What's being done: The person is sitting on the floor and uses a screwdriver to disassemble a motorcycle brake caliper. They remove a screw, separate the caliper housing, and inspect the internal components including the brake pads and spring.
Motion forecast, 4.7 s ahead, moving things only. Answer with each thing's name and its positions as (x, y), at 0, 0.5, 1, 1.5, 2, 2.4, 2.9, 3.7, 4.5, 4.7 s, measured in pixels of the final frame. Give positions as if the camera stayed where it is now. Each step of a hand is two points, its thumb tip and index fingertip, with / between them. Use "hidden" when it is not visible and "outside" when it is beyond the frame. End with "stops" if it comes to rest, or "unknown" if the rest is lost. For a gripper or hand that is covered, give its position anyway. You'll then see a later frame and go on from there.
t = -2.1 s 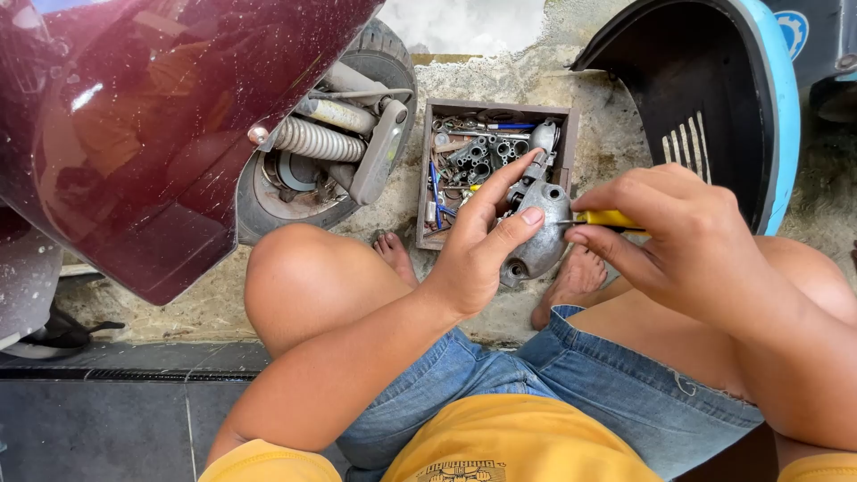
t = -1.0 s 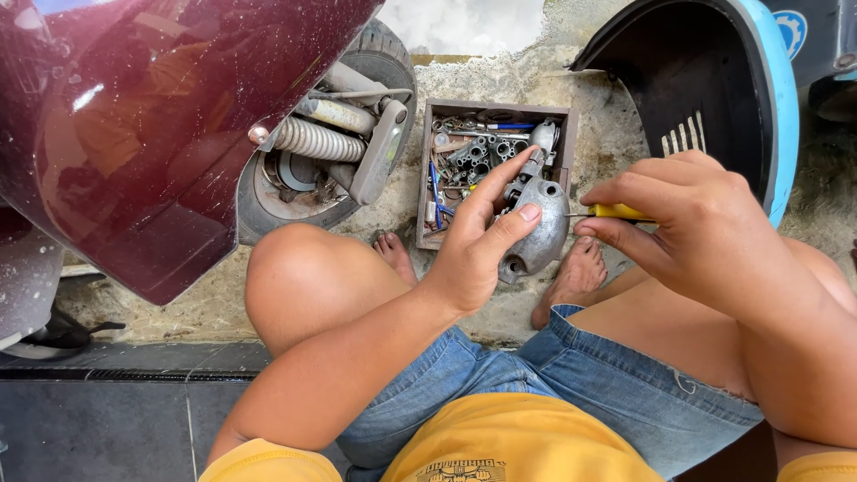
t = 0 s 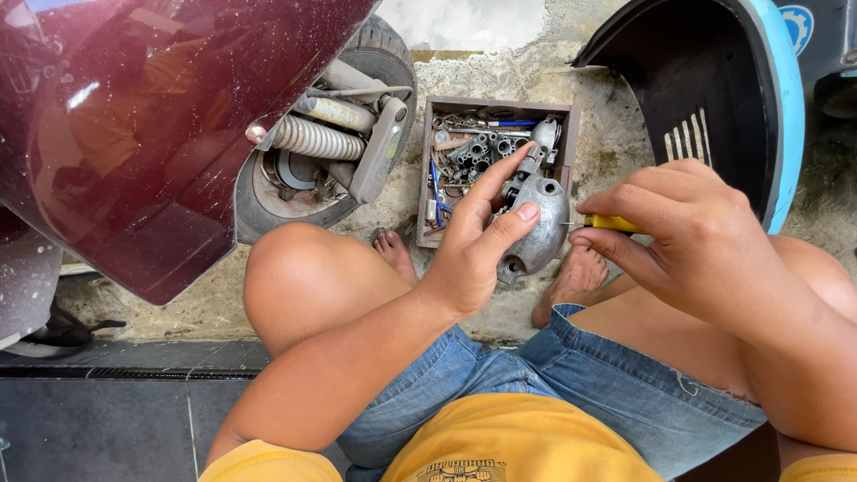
yellow-handled screwdriver: (611, 224) (617, 202) (607, 226) (596, 242) (600, 233) (599, 232) (604, 224) (611, 204) (613, 199) (605, 218)
right hand: (584, 241)/(589, 216) (586, 220)/(597, 193) (579, 243)/(582, 217) (563, 264)/(579, 238) (571, 250)/(580, 224) (569, 252)/(574, 224) (574, 247)/(579, 217) (595, 213)/(589, 198) (597, 216)/(597, 189) (595, 237)/(589, 209)

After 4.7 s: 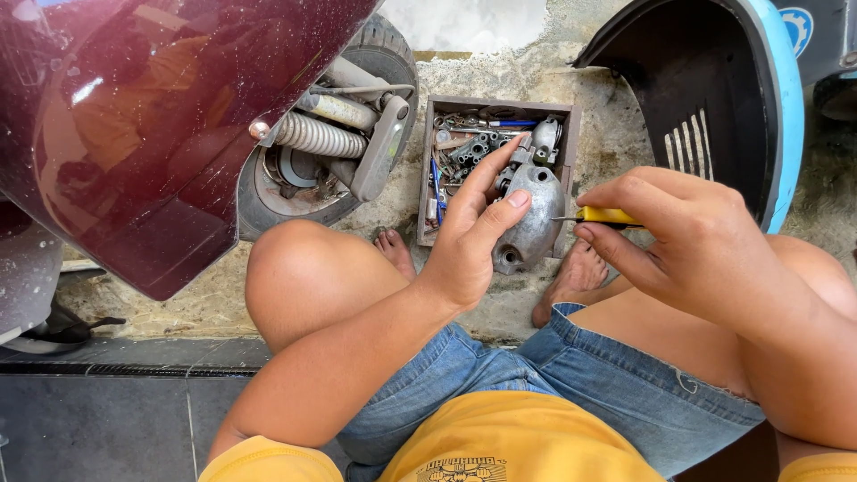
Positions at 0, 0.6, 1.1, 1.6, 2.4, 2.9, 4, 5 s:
yellow-handled screwdriver: (605, 216) (614, 199) (613, 199) (612, 208) (614, 201) (608, 208) (615, 200) (604, 223)
right hand: (595, 235)/(590, 206) (595, 217)/(596, 190) (593, 217)/(594, 190) (595, 226)/(594, 197) (594, 221)/(595, 191) (591, 227)/(589, 198) (596, 217)/(600, 189) (589, 241)/(586, 209)

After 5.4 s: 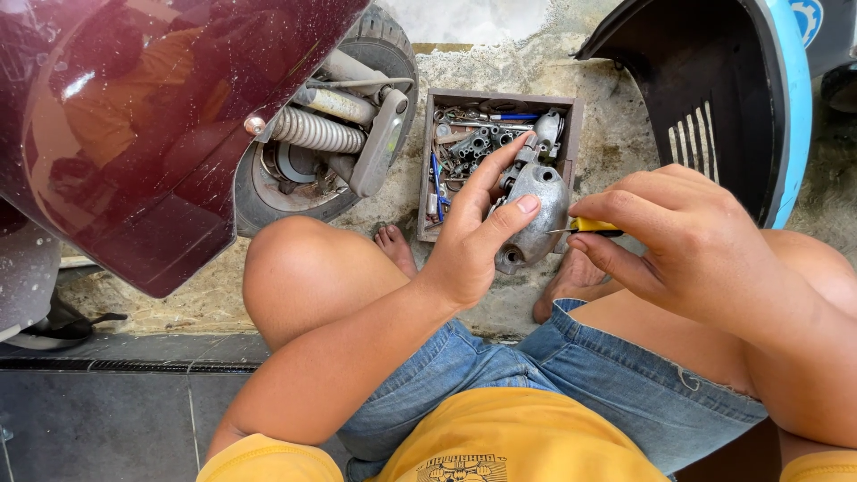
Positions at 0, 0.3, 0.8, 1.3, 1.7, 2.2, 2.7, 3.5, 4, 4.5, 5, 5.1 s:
yellow-handled screwdriver: (597, 225) (612, 200) (610, 190) (605, 210) (596, 224) (609, 198) (608, 196) (604, 209) stops
right hand: (582, 244)/(577, 215) (596, 218)/(597, 188) (589, 208)/(591, 178) (588, 228)/(588, 196) (582, 243)/(575, 214) (591, 219)/(591, 187) (590, 214)/(590, 185) (584, 225)/(579, 198) stops

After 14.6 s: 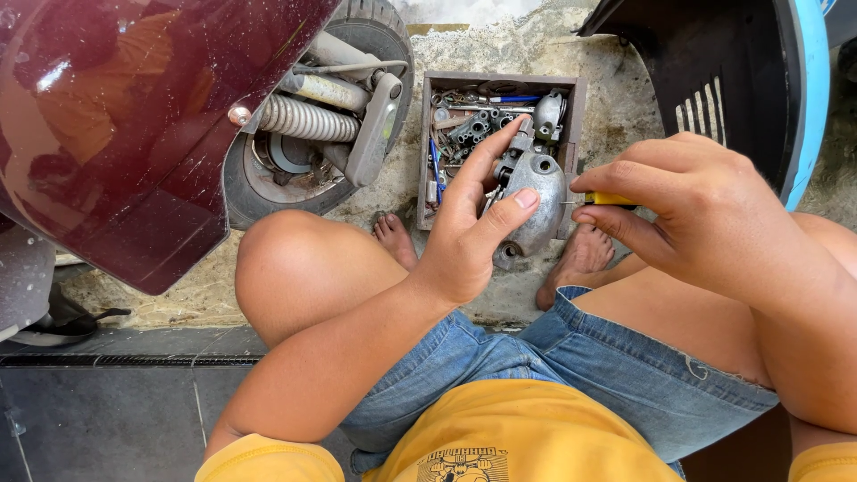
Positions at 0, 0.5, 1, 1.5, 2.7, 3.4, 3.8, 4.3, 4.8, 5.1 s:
right hand: (593, 221)/(582, 190) (593, 218)/(582, 189) (590, 212)/(584, 185) (589, 207)/(583, 176) (592, 211)/(589, 183) (590, 207)/(589, 175) (589, 206)/(586, 176) (595, 231)/(583, 201) (594, 204)/(593, 176) (592, 205)/(591, 174)

